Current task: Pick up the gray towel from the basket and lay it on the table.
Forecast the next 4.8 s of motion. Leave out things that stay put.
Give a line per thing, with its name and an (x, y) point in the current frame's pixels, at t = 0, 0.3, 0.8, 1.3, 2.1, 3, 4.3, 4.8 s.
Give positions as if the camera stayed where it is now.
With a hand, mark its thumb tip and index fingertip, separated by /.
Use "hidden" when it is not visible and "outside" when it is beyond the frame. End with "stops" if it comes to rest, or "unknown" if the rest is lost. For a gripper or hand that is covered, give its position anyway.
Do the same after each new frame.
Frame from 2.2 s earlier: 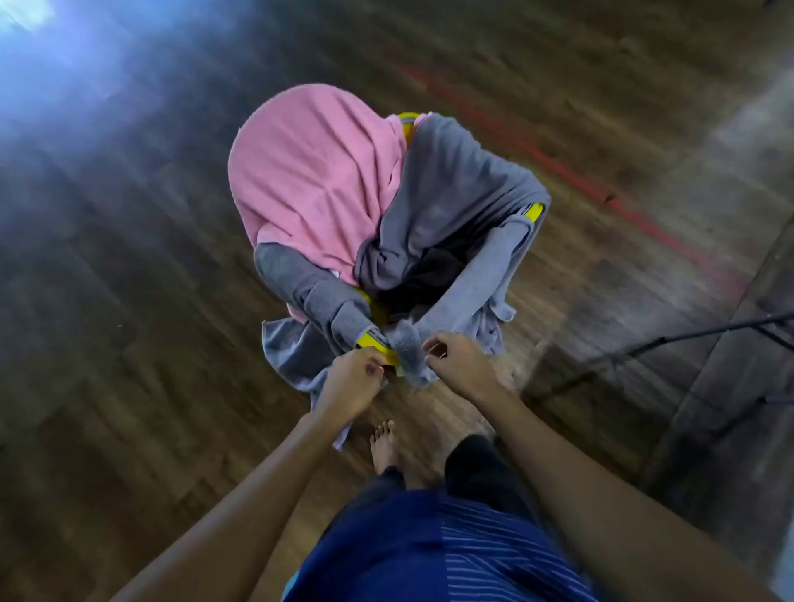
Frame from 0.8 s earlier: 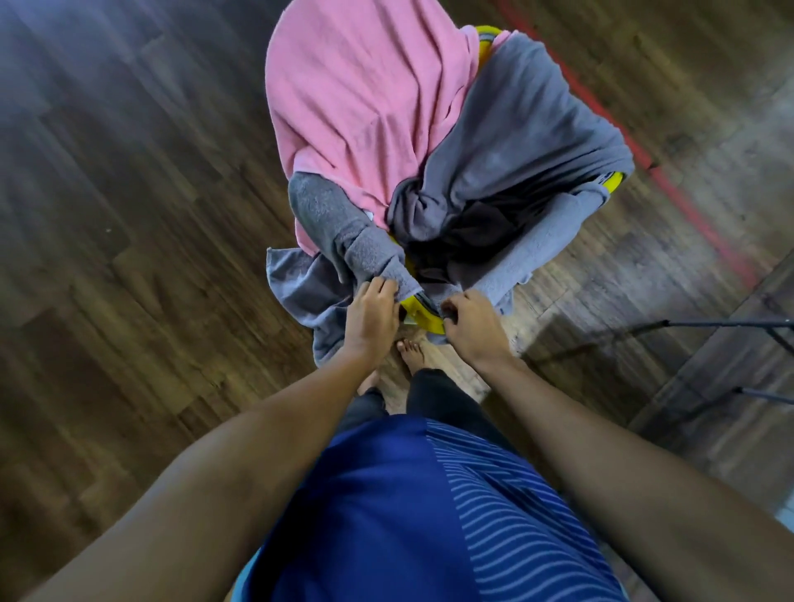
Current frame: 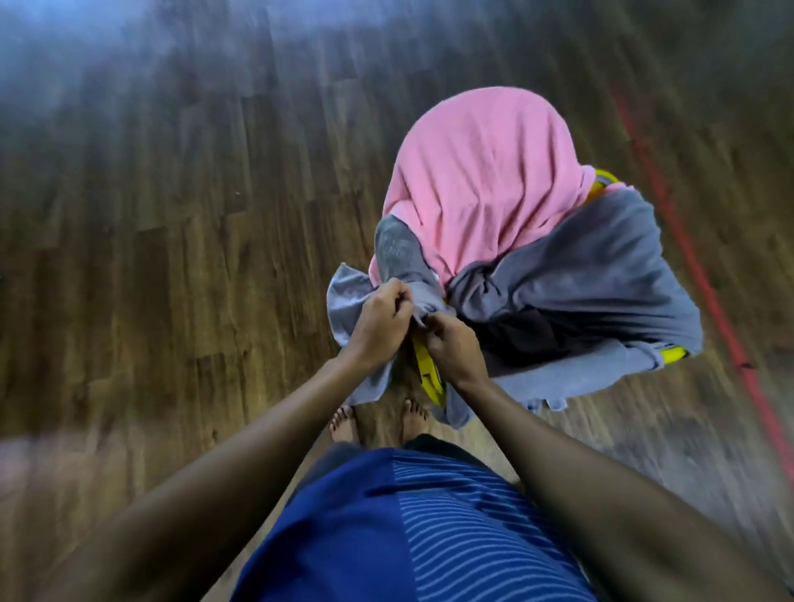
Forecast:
gray towel: (387, 281) (385, 297) (391, 306) (399, 307) (386, 297) (380, 290) (365, 285) (368, 295)
left hand: (405, 301)/(407, 305) (385, 300)/(388, 292) (377, 251)/(387, 258) (416, 249)/(427, 248) (391, 188)/(400, 198) (344, 151)/(354, 143) (314, 173)/(323, 158) (365, 220)/(357, 214)
right hand: (427, 330)/(424, 334) (428, 287)/(421, 284) (458, 289)/(476, 304) (464, 263)/(483, 279) (450, 233)/(464, 255) (430, 233)/(447, 257) (409, 203)/(410, 228) (408, 203)/(399, 214)

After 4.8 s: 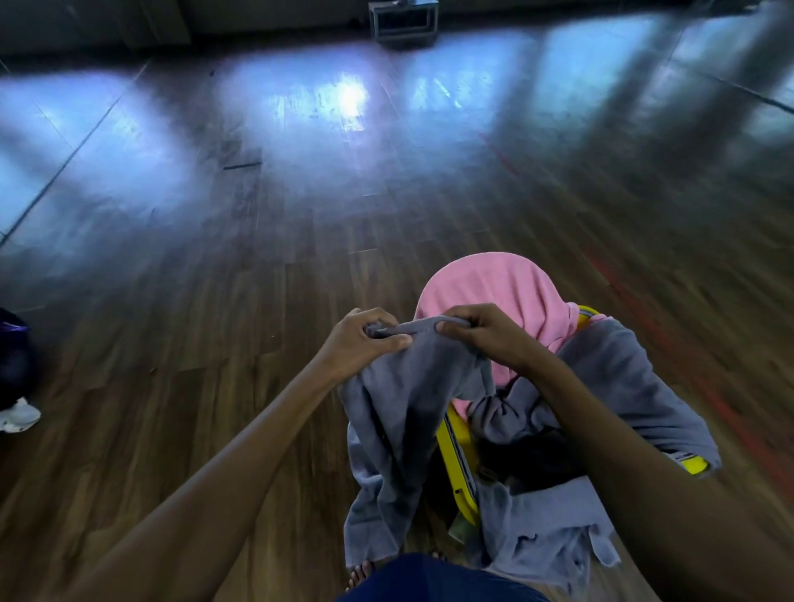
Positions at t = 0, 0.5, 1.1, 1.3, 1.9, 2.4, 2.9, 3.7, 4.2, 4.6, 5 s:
gray towel: (397, 416) (395, 403) (400, 418) (399, 419) (390, 403) (374, 426) (367, 571) outside outside hidden hidden
left hand: (412, 336)/(404, 334) (368, 314)/(371, 296) (415, 333)/(418, 321) (420, 338)/(419, 335) (349, 306)/(362, 318) (309, 338)/(317, 357) (321, 451)/(323, 482) outside unknown
right hand: (441, 325)/(434, 333) (456, 341)/(484, 356) (429, 328)/(420, 330) (426, 322)/(431, 337) (466, 335)/(489, 347) (460, 359)/(462, 377) (548, 545)/(547, 547) unknown

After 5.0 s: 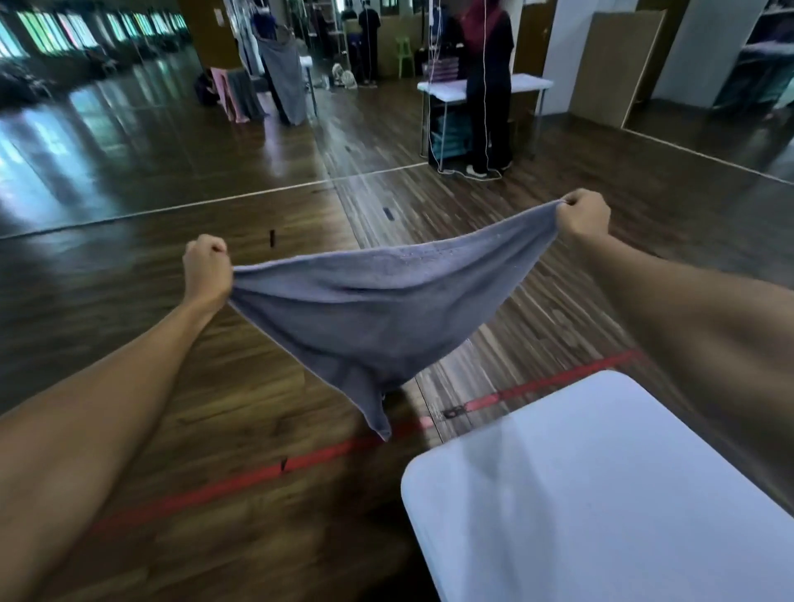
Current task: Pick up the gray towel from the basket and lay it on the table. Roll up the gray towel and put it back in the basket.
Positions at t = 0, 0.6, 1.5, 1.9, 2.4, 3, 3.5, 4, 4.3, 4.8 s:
gray towel: (385, 317) (494, 391) (546, 482) (533, 458) (543, 471) outside outside outside outside outside
left hand: (210, 261)/(224, 262) (335, 490)/(356, 469) outside (527, 579)/(493, 569) outside outside unknown
right hand: (569, 208)/(560, 205) outside/(779, 376) (766, 581)/(784, 552) (638, 526)/(649, 495) outside/(726, 574) outside unknown

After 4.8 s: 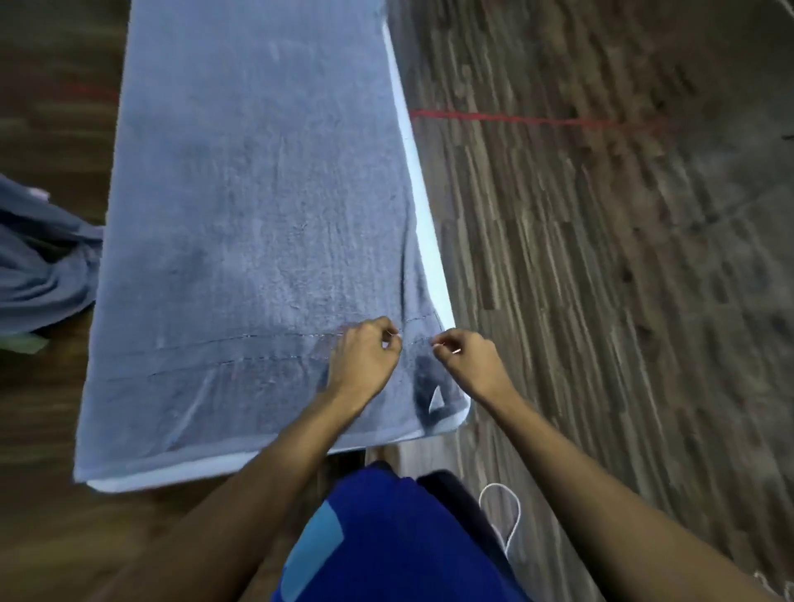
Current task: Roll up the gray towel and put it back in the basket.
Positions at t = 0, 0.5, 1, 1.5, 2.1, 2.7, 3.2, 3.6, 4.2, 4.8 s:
gray towel: (261, 199) (261, 199) (283, 202) (297, 187) (276, 178) (278, 176) (284, 175) (274, 171) (280, 170) (282, 171)
left hand: (396, 335)/(396, 335) (418, 338)/(424, 343) (480, 381)/(452, 366) (503, 373)/(497, 379) (479, 248)/(469, 245) (450, 239)/(429, 222) (443, 220)/(438, 215) (443, 212)/(434, 208) (461, 211)/(458, 212) (452, 161)/(439, 150)
right hand: (440, 348)/(433, 345) (435, 299)/(425, 310) (450, 289)/(430, 303) (485, 298)/(473, 305) (450, 189)/(428, 188) (425, 175)/(420, 180) (438, 208)/(430, 210) (430, 193)/(424, 198) (431, 164)/(425, 168) (439, 136)/(433, 143)

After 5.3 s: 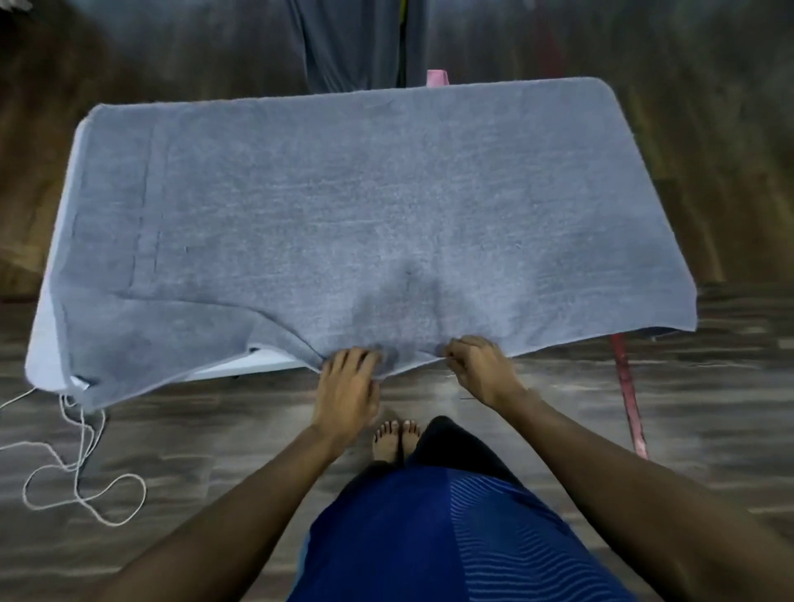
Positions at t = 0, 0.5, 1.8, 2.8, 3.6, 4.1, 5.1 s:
gray towel: (372, 223) (382, 224) (441, 224) (364, 229) (320, 237) (281, 234) (174, 183)
left hand: (370, 388)/(375, 363) (430, 361)/(430, 365) (521, 369)/(526, 362) (192, 398)/(197, 357) (98, 385)/(63, 389) (91, 395)/(91, 402) (16, 234)/(23, 237)
right hand: (453, 365)/(448, 358) (498, 352)/(490, 344) (648, 351)/(638, 329) (334, 352)/(337, 326) (316, 400)/(315, 394) (252, 378)/(243, 351) (115, 273)/(120, 269)

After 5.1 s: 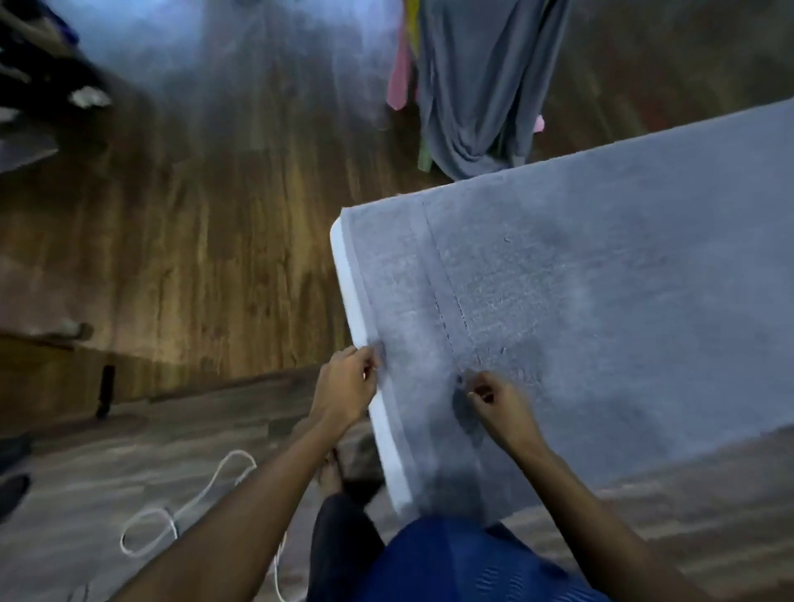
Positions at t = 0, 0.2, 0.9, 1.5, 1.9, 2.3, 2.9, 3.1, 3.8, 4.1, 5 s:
gray towel: (595, 310) (595, 310) (595, 310) (574, 262) (570, 248) (575, 240) (589, 243) (597, 242) (587, 246) stops
left hand: (368, 369)/(372, 371) (338, 341)/(345, 342) (351, 321)/(380, 300) (348, 267)/(373, 261) (327, 251)/(353, 257) (349, 230)/(361, 240) (363, 214)/(366, 224) (368, 213)/(370, 218) (365, 205)/(364, 215) (365, 206)/(366, 216) (352, 234)/(371, 235)
right hand: (470, 393)/(466, 387) (456, 405)/(455, 400) (413, 521)/(428, 506) (380, 466)/(404, 457) (383, 475)/(397, 466) (399, 477)/(411, 464) (431, 499)/(434, 489) (448, 494)/(452, 487) (439, 531)/(449, 505) (444, 543)/(451, 536) (410, 492)/(439, 478)

